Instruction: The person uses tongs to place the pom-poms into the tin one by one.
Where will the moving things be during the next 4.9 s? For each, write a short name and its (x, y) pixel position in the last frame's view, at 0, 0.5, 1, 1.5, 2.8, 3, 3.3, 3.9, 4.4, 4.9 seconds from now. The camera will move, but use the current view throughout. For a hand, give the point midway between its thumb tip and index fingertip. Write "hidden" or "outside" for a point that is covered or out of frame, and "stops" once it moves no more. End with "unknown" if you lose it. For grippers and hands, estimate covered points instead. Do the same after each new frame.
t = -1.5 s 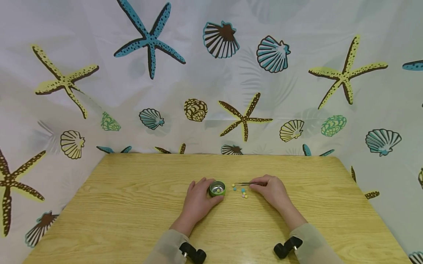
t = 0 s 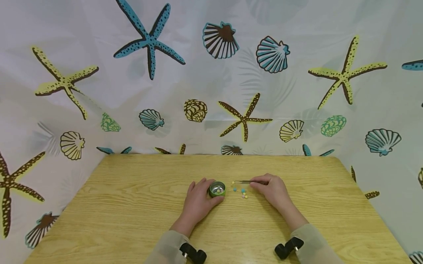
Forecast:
metal tweezers: (250, 181) (249, 179) (246, 179) (240, 180) (237, 183) (239, 181) (245, 180) (254, 181) (260, 184) (261, 187)
yellow pom-pom: (233, 183) (232, 179) (228, 178) (222, 181) hidden hidden hidden hidden hidden hidden
right hand: (236, 177) (235, 175) (231, 175) (227, 176) (223, 179) (226, 178) (231, 176) (238, 177) (244, 180) (245, 182)

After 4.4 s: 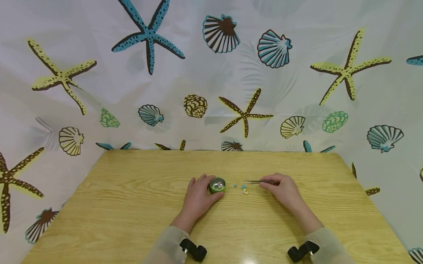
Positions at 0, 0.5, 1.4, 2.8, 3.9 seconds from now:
large blue pom-pom: (244, 186) (244, 186) (247, 186) (248, 179) (243, 175)

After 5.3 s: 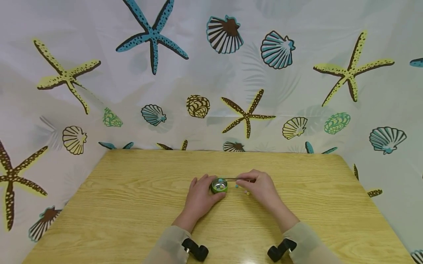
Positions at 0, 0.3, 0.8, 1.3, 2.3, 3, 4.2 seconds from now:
metal tweezers: (237, 179) (238, 179) (241, 177) (257, 174) (269, 176) (269, 178) (266, 179)
right hand: (223, 175) (223, 175) (227, 173) (241, 170) (252, 172) (252, 174) (250, 175)

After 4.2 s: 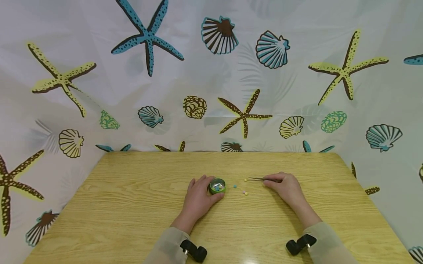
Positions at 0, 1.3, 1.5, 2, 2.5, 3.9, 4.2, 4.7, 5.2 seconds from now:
metal tweezers: (264, 179) (263, 178) (261, 178) (261, 176) (261, 176) (241, 176) (239, 177) (243, 176) (251, 176)
yellow pom-pom: (246, 180) (245, 178) (243, 178) (243, 176) (244, 176) (223, 178) (221, 185) hidden hidden
right hand: (248, 175) (246, 174) (246, 174) (245, 172) (245, 172) (227, 172) (225, 173) (228, 172) (235, 173)

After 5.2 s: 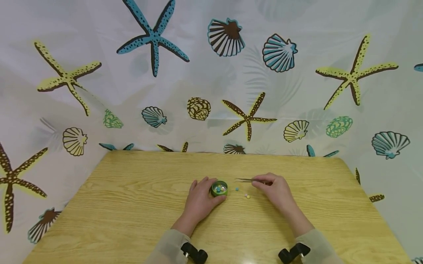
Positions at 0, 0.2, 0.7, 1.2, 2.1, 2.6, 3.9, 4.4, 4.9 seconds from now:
metal tweezers: (253, 180) (255, 181) (256, 183) (255, 186) (255, 186) (257, 183) (243, 182) (241, 184) (244, 182)
small blue pom-pom: (237, 189) (237, 189) (237, 189) (237, 189) (238, 188) (239, 183) (225, 183) (222, 188) hidden
right hand: (237, 176) (239, 177) (240, 179) (239, 180) (239, 181) (241, 178) (228, 178) stops

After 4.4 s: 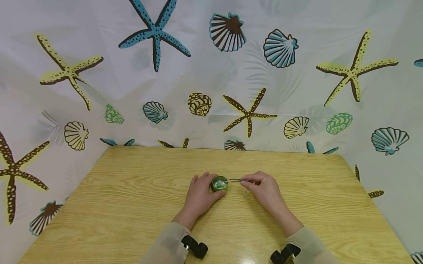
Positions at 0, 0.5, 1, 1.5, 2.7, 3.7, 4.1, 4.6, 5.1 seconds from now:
metal tweezers: (241, 180) (244, 178) (255, 178) (266, 186) (267, 191) (270, 186) (269, 182) (256, 174) (242, 175)
yellow pom-pom: (248, 192) (248, 192) (248, 192) (248, 192) (248, 192) (251, 185) (249, 180) (236, 174) (223, 176)
right hand: (227, 176) (229, 174) (238, 174) (249, 180) (250, 185) (252, 181) (251, 177) (240, 170) (228, 171)

